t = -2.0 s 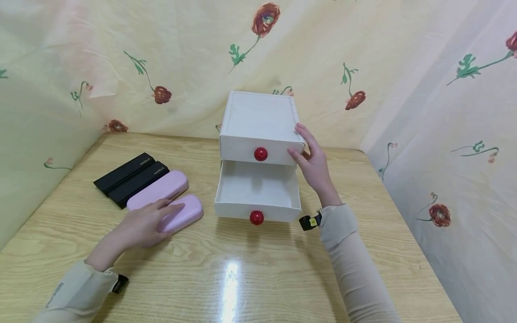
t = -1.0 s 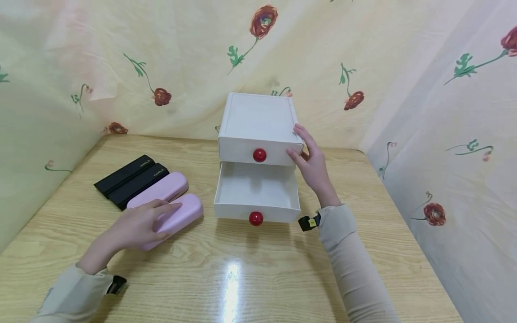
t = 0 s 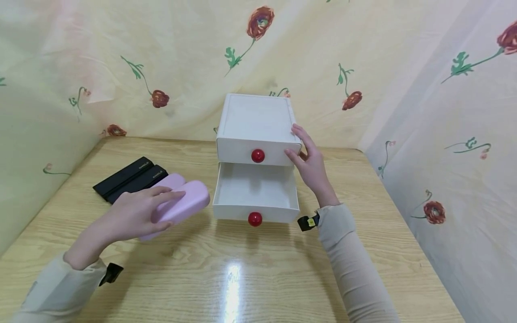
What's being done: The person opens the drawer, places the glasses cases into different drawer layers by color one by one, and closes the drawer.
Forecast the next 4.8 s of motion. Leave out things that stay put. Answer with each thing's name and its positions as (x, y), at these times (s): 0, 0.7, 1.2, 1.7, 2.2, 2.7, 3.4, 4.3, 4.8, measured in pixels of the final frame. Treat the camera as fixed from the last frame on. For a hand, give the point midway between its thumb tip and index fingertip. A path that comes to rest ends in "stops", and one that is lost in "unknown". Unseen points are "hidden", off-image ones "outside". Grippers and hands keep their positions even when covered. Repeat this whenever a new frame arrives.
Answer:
pink glasses case: (174, 208) (175, 196) (185, 192) (201, 187) (222, 182) (238, 186) (249, 185) (257, 188) (254, 189)
left hand: (186, 210) (186, 198) (198, 194) (214, 189) (234, 185) (250, 188) (261, 188) (270, 192) (269, 192)

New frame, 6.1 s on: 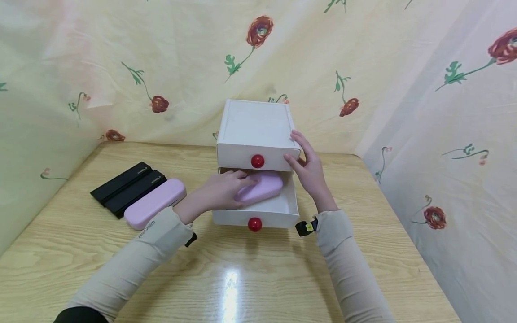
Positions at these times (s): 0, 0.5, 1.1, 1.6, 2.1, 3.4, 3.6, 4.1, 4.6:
left hand: (260, 193) (259, 188) (258, 187) (257, 190) (252, 191) (250, 189) (251, 189) (245, 185) (233, 183)

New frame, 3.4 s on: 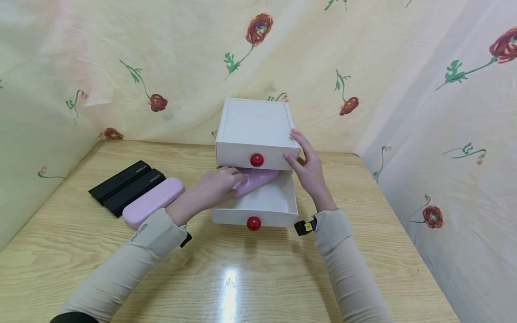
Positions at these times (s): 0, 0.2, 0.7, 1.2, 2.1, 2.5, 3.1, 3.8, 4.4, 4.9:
left hand: (250, 188) (250, 188) (244, 184) (232, 182) (207, 192) (188, 198) (168, 199) (159, 204) stops

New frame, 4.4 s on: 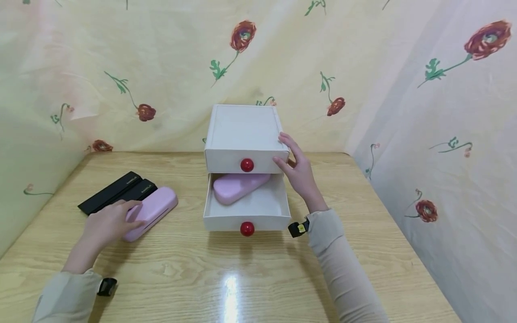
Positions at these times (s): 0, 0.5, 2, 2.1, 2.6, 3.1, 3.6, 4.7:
pink glasses case: (149, 213) (149, 213) (151, 214) (152, 211) (161, 203) (161, 202) (178, 198) (221, 194)
left hand: (152, 214) (154, 213) (158, 214) (159, 212) (163, 209) (163, 210) (178, 207) (222, 202)

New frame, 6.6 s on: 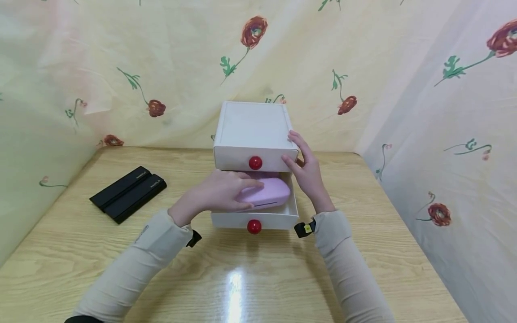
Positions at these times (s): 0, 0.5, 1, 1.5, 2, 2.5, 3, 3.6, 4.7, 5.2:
left hand: (265, 197) (264, 199) (264, 196) (263, 198) (261, 200) (259, 202) (259, 201) (257, 198) (259, 205) (258, 215)

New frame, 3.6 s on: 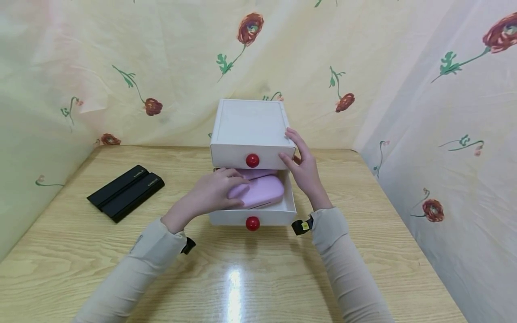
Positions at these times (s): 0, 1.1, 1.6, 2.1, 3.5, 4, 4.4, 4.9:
left hand: (255, 196) (256, 202) (256, 212) (254, 221) (256, 237) (259, 236) (261, 234) (263, 230)

